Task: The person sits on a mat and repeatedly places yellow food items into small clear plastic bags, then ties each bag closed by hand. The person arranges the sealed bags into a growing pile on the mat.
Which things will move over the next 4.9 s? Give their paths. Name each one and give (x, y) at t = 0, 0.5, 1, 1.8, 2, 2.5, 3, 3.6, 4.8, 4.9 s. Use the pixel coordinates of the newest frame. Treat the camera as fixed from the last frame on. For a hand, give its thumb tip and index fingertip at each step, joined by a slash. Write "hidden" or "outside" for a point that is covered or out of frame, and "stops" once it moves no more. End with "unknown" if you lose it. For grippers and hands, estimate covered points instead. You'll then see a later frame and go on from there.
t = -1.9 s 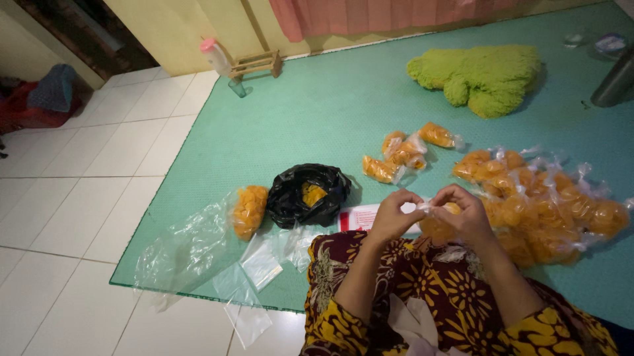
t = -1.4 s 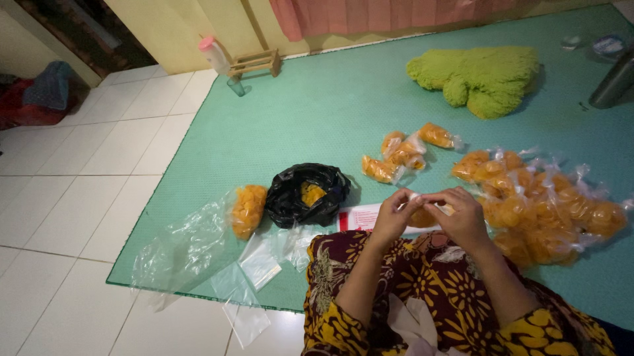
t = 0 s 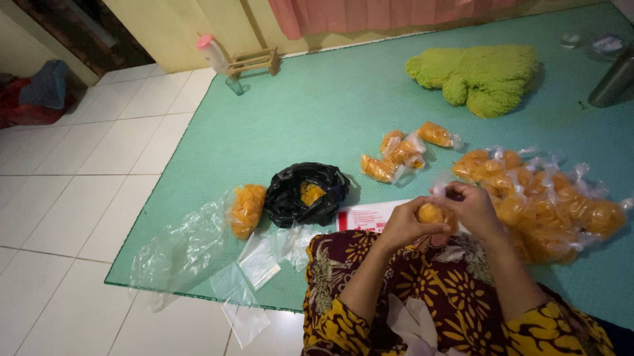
knotted clear bag of yellow food: (434, 215) (439, 217) (435, 195) (512, 194) (538, 193) (557, 186) (536, 194) (536, 194) hidden hidden
small tied bag of yellow food: hidden hidden hidden hidden (470, 197) (470, 197) (481, 208) (449, 205) (503, 201) (503, 202)
left hand: (447, 231)/(436, 204) (448, 236)/(440, 209) (442, 205)/(439, 192) (511, 210)/(508, 198) (530, 203)/(523, 191) (547, 196)/(531, 180) (481, 200)/(481, 188) (440, 210)/(434, 208) (538, 221)/(533, 202) (541, 225)/(537, 205)
right hand: (434, 199)/(434, 192) (442, 186)/(446, 189) (448, 211)/(447, 187) (525, 213)/(519, 205) (547, 213)/(548, 206) (568, 201)/(576, 192) (560, 203)/(573, 194) (447, 220)/(449, 199) (594, 185)/(602, 178) (583, 196)/(589, 187)

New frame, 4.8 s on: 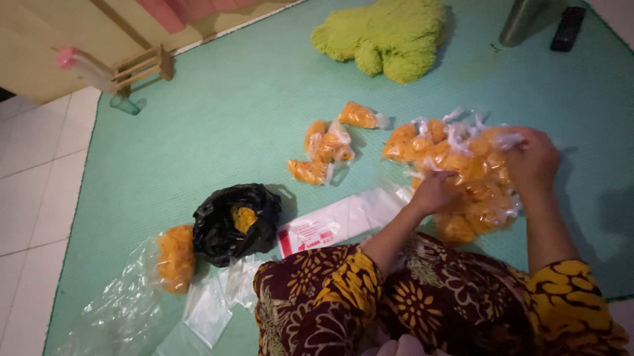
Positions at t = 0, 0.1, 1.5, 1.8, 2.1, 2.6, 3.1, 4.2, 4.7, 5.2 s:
clear plastic bag: (386, 201) (386, 201) (383, 212) (372, 205) (365, 208) (356, 215) (331, 226) (348, 218) (348, 222) (353, 219)
left hand: (462, 192)/(456, 172) (466, 195)/(459, 173) (369, 211)/(366, 200) (337, 208)/(336, 207) (324, 219)/(323, 216) (295, 226)/(302, 223) (328, 215)/(328, 216) (332, 214)/(339, 219) (329, 214)/(335, 219) (342, 216)/(348, 221)
right hand: (503, 146)/(509, 137) (497, 158)/(501, 147) (389, 205)/(391, 196) (402, 181)/(400, 180) (403, 179)/(400, 176) (406, 178)/(404, 172) (335, 229)/(342, 215) (365, 198)/(358, 197) (359, 214)/(359, 211) (360, 224)/(360, 209)

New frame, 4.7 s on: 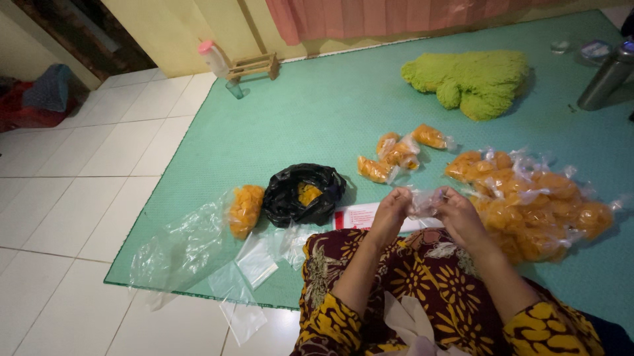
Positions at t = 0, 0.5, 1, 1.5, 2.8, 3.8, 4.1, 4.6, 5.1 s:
small clear packet of yellow food: (374, 170) (374, 170) (374, 170) (374, 170) (374, 170) (375, 172) (375, 173) (381, 171) (394, 191)
clear plastic bag: (424, 202) (428, 201) (422, 203) (424, 207) (417, 199) (377, 197) (377, 196) (376, 196) (376, 190)
left hand: (410, 190)/(413, 196) (419, 196)/(422, 204) (423, 209)/(422, 202) (420, 206)/(410, 207) (409, 204)/(412, 190) (377, 201)/(373, 193) (378, 201)/(374, 193) (378, 203)/(372, 191) (378, 197)/(372, 182)
right hand: (434, 199)/(435, 196) (435, 206)/(436, 195) (431, 207)/(440, 199) (428, 211)/(436, 203) (421, 203)/(420, 188) (390, 186)/(402, 177) (388, 194)/(398, 180) (392, 176)/(396, 176) (399, 182)/(401, 182)

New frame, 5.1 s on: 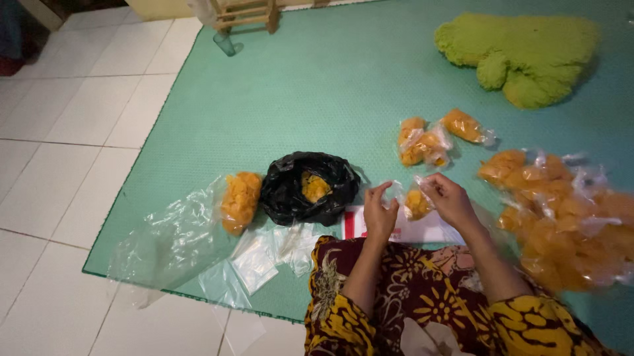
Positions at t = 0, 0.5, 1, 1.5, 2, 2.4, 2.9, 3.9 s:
small clear packet of yellow food: (418, 202) (433, 239) (455, 249) (463, 250) (454, 252) (460, 255) (458, 254) (448, 243)
clear plastic bag: (394, 193) (416, 195) (436, 201) (453, 190) (455, 190) (457, 201) (467, 199) (452, 208)
left hand: (395, 201)/(390, 183) (418, 209)/(410, 190) (450, 224)/(450, 212) (466, 225)/(453, 202) (451, 210)/(443, 210) (457, 213)/(452, 217) (459, 215)/(449, 220) (433, 209)/(440, 207)
right hand: (423, 187)/(424, 185) (431, 216)/(431, 214) (464, 217)/(461, 196) (477, 203)/(477, 199) (461, 222)/(472, 201) (466, 209)/(473, 204) (470, 213)/(467, 211) (462, 222)/(459, 209)

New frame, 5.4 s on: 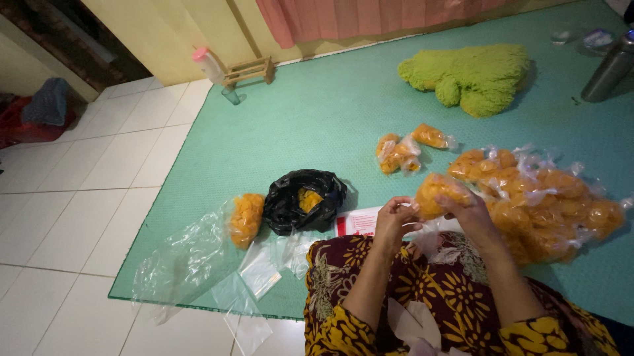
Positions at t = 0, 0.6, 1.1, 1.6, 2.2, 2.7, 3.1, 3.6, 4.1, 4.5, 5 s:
small clear packet of yellow food: (439, 196) (406, 190) (402, 186) (402, 189) (411, 187) (422, 186) (415, 181) (405, 186) (406, 184) (424, 182) (419, 183)
clear plastic bag: (426, 233) (420, 222) (423, 218) (422, 217) (426, 218) (423, 227) (420, 223) (423, 220) stops
left hand: (414, 206)/(411, 203) (421, 203)/(407, 188) (421, 206)/(406, 182) (422, 204)/(400, 184) (425, 209)/(407, 184) (426, 207)/(411, 192) (416, 198)/(409, 189) (425, 201)/(403, 185) (428, 199)/(408, 191) (429, 206)/(420, 182) (421, 199)/(416, 182)
right hand: (441, 199)/(441, 188) (430, 205)/(431, 184) (426, 203)/(434, 202) (433, 202)/(435, 205) (432, 200)/(437, 188) (420, 210)/(433, 200) (431, 203)/(431, 197) (433, 208)/(434, 199) (420, 211)/(430, 188) (430, 200)/(432, 190) (434, 208)/(438, 193)

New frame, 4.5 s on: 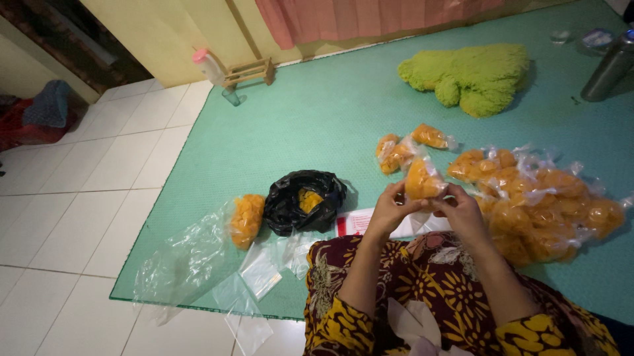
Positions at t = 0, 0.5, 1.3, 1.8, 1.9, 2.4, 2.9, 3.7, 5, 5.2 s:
small clear packet of yellow food: (423, 181) (419, 181) (422, 182) (424, 179) (425, 178) (431, 183) (424, 178) (427, 178) (420, 168) (420, 169)
left hand: (428, 204)/(419, 181) (421, 197)/(415, 180) (429, 201)/(418, 189) (424, 194)/(415, 189) (424, 195)/(415, 192) (431, 226)/(420, 173) (430, 208)/(420, 184) (430, 200)/(426, 187) (423, 187)/(422, 183) (420, 189)/(419, 183)
right hand: (429, 199)/(432, 188) (434, 206)/(438, 192) (425, 197)/(433, 194) (423, 205)/(431, 189) (425, 204)/(434, 196) (440, 193)/(435, 186) (434, 205)/(438, 187) (444, 192)/(438, 187) (438, 195)/(437, 189) (439, 197)/(441, 189)

